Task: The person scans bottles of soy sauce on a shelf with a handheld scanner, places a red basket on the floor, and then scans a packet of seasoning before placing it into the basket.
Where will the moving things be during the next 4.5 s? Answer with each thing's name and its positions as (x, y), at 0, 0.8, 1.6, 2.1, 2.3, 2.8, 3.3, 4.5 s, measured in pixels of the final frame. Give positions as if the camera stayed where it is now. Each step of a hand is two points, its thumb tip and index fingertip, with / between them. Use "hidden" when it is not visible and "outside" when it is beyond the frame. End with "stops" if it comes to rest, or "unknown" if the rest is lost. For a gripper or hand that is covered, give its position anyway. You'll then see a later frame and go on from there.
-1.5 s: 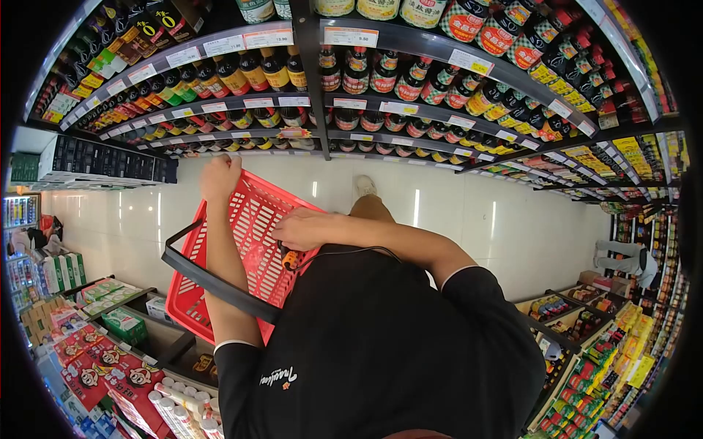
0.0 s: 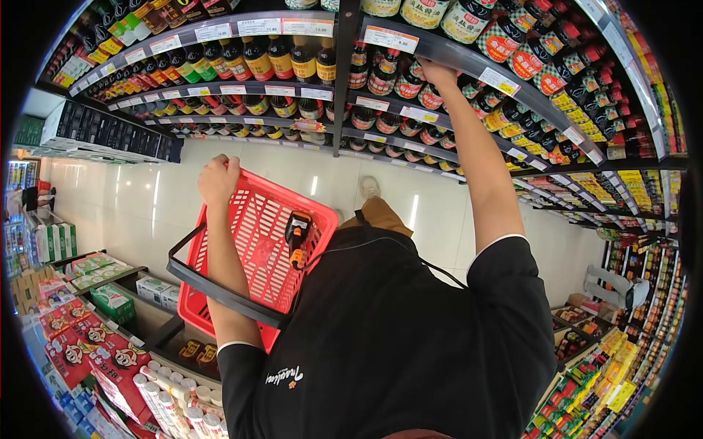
red shopping basket: (258, 255) (259, 254) (261, 243) (256, 250) (260, 254) (275, 255) (370, 264) (491, 217)
black handheld barcode scanner: (298, 234) (299, 235) (303, 232) (298, 254) (300, 262) (316, 257) (394, 271) (488, 243)
left hand: (232, 158)/(226, 162) (235, 158)/(231, 161) (261, 142)/(252, 143) (263, 149)/(256, 151) (267, 155)/(261, 159) (308, 157)/(296, 157) (464, 211)/(451, 202) (548, 211)/(538, 203)
right hand: (415, 51)/(421, 55) (414, 57)/(422, 61) (394, 183)/(391, 181) (288, 243)/(289, 233) (294, 257)/(293, 247) (317, 269)/(317, 253) (391, 291)/(397, 277) (477, 257)/(475, 248)

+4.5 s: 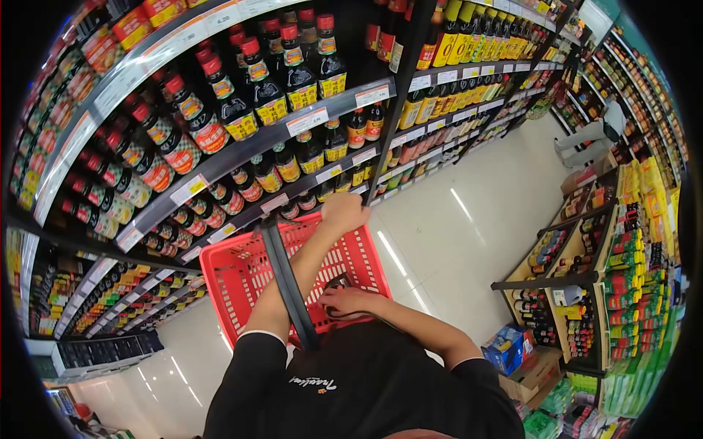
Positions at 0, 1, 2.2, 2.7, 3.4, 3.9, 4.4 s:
red shopping basket: (297, 280) (426, 223) (494, 162) (529, 163) (546, 134) (561, 133) (565, 130)
black handheld barcode scanner: (335, 292) (437, 254) (502, 190) (533, 190) (552, 156) (568, 153) (569, 146)
left hand: (366, 210)/(353, 212) (485, 177)/(473, 176) (534, 148)/(525, 146) (560, 154)/(553, 153) (572, 136)/(566, 134) (581, 135)/(576, 134) (574, 120)/(569, 119)
right hand: (330, 314)/(324, 306) (433, 260)/(436, 243) (505, 190)/(501, 191) (534, 186)/(529, 185) (556, 161)/(550, 157) (570, 154)/(566, 154) (572, 147)/(567, 146)

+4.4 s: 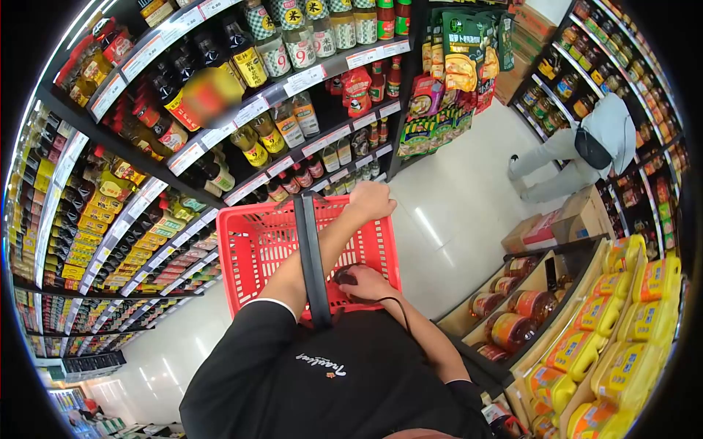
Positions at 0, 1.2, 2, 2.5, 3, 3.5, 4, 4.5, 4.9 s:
red shopping basket: (308, 258) (398, 198) (448, 169) (477, 149) (502, 115) (485, 143) (476, 166) (438, 226) (433, 257)
black handheld barcode scanner: (347, 279) (431, 197) (471, 165) (486, 137) (509, 112) (495, 137) (454, 177) (439, 222) (487, 137)
green soup seasoning packet: (465, 53) (465, 53) (465, 53) (465, 50) (503, 49) (479, 75) (441, 82) (431, 122) (403, 146)
left hand: (392, 202)/(378, 200) (400, 127)/(387, 135) (434, 101)/(425, 109) (458, 84)/(447, 82) (492, 64)/(471, 62) (471, 78)/(464, 80) (442, 83)/(438, 85) (425, 132)/(421, 131) (398, 156)/(393, 155)
right hand: (342, 288)/(349, 275) (430, 200)/(424, 196) (491, 80)/(491, 70) (482, 59)/(480, 63) (520, 56)/(513, 52) (495, 82)/(489, 77) (461, 196)/(453, 193) (454, 223)/(452, 219) (525, 158)/(510, 159)

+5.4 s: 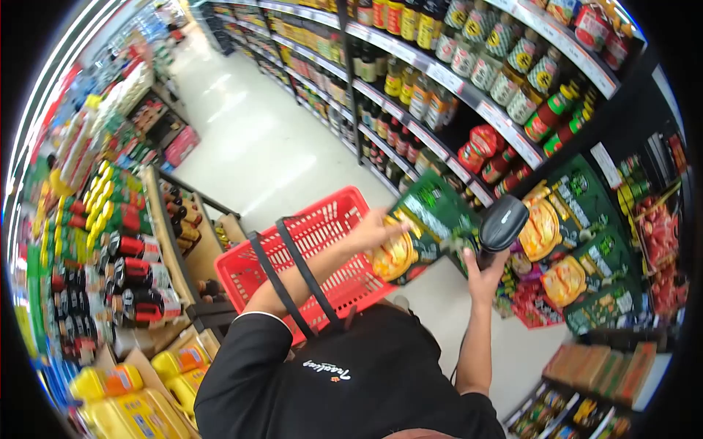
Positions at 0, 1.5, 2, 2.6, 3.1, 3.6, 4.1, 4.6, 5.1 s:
red shopping basket: (305, 266) (373, 314) (371, 259) (377, 228) (392, 231) (383, 233) (381, 237) (423, 300) (423, 300)
black handheld barcode scanner: (500, 228) (497, 269) (477, 276) (454, 302) (439, 299) (434, 297) (430, 304) (454, 265) (445, 292)
green soup seasoning packet: (423, 228) (473, 301) (456, 303) (424, 307) (408, 286) (404, 288) (402, 292) (421, 271) (382, 314)
left hand: (409, 227)/(406, 223) (356, 245)/(373, 264) (358, 246)/(384, 251) (398, 248)/(398, 250) (398, 249)/(398, 252) (351, 252)/(345, 250) (377, 253)/(366, 253) (412, 261)/(426, 275) (416, 263)/(434, 264)
right hand: (465, 249)/(483, 234) (482, 311)/(484, 286) (464, 310)/(469, 302) (436, 326)/(443, 324) (417, 314)/(421, 314) (414, 313)/(416, 311) (411, 317)/(413, 315) (435, 290)/(445, 281) (453, 352)/(439, 327)

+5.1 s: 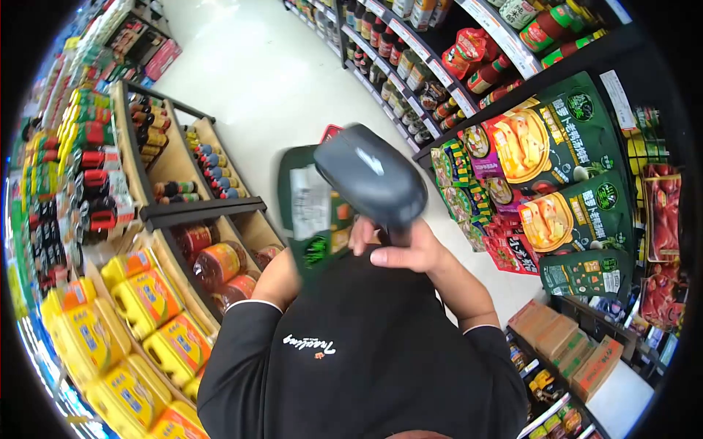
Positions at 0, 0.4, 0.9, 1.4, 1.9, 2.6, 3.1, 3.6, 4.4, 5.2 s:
black handheld barcode scanner: (373, 181) (479, 240) (487, 240) (411, 208) (422, 195) (428, 293) (438, 262) (444, 270) (414, 265) (563, 318)
green soup seasoning packet: (313, 209) (280, 146) (259, 250) (348, 194) (339, 181) (272, 171) (306, 213) (355, 162) (370, 181) (370, 181)
left hand: (361, 154)/(384, 157) (281, 181)/(295, 195) (313, 266)/(346, 277) (363, 251)/(393, 246) (318, 258)/(326, 239) (265, 248)/(265, 231) (302, 226)/(294, 235) (321, 170)/(304, 171) (312, 267)/(307, 271) (316, 276)/(309, 278)
right hand: (376, 267)/(361, 227) (450, 287)/(460, 261) (451, 268)/(460, 248) (400, 261)/(395, 228) (401, 242)/(410, 211) (423, 321)/(422, 302) (430, 285)/(434, 274) (434, 297)/(439, 275) (410, 293)/(417, 262) (568, 306)/(571, 308)

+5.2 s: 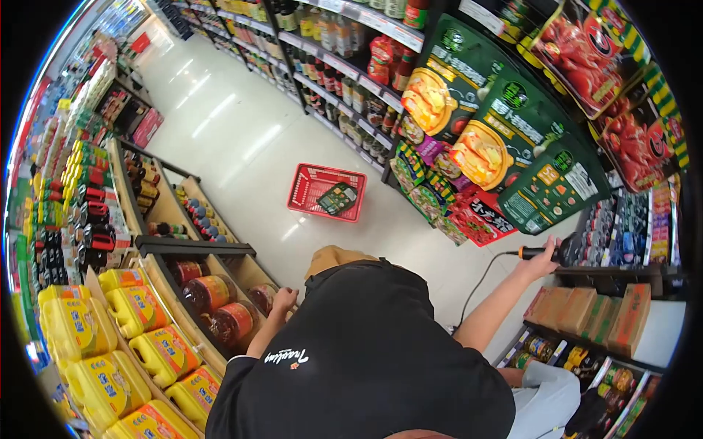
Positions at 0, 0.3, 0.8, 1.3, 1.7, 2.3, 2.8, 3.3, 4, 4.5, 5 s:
black handheld barcode scanner: (555, 254) (550, 239) (537, 241) (550, 250) (578, 236) (578, 241) (601, 269) (518, 205) (360, 260) (360, 274) (400, 242)
green soup seasoning packet: (552, 189) (552, 187) (545, 187) (552, 192) (549, 190) (548, 192) (555, 230) (409, 217) (210, 216) (222, 188) (267, 236)
left hand: (297, 289)/(292, 294) (297, 271)/(292, 274) (297, 275)/(292, 278) (299, 276)/(293, 279) (292, 278)/(287, 281) (292, 279)/(288, 283) (293, 275)/(289, 279) (355, 230)/(372, 218) (205, 220)/(215, 220) (184, 225)/(200, 215) (242, 251)/(248, 252)
right hand: (552, 237)/(559, 240) (544, 225)/(548, 225) (536, 225)/(538, 222) (538, 233)/(545, 238) (568, 220)/(573, 221) (569, 223)/(575, 227) (578, 254)/(594, 255) (474, 226)/(494, 201) (375, 305)/(341, 265) (375, 313)/(349, 282) (390, 249)/(399, 252)

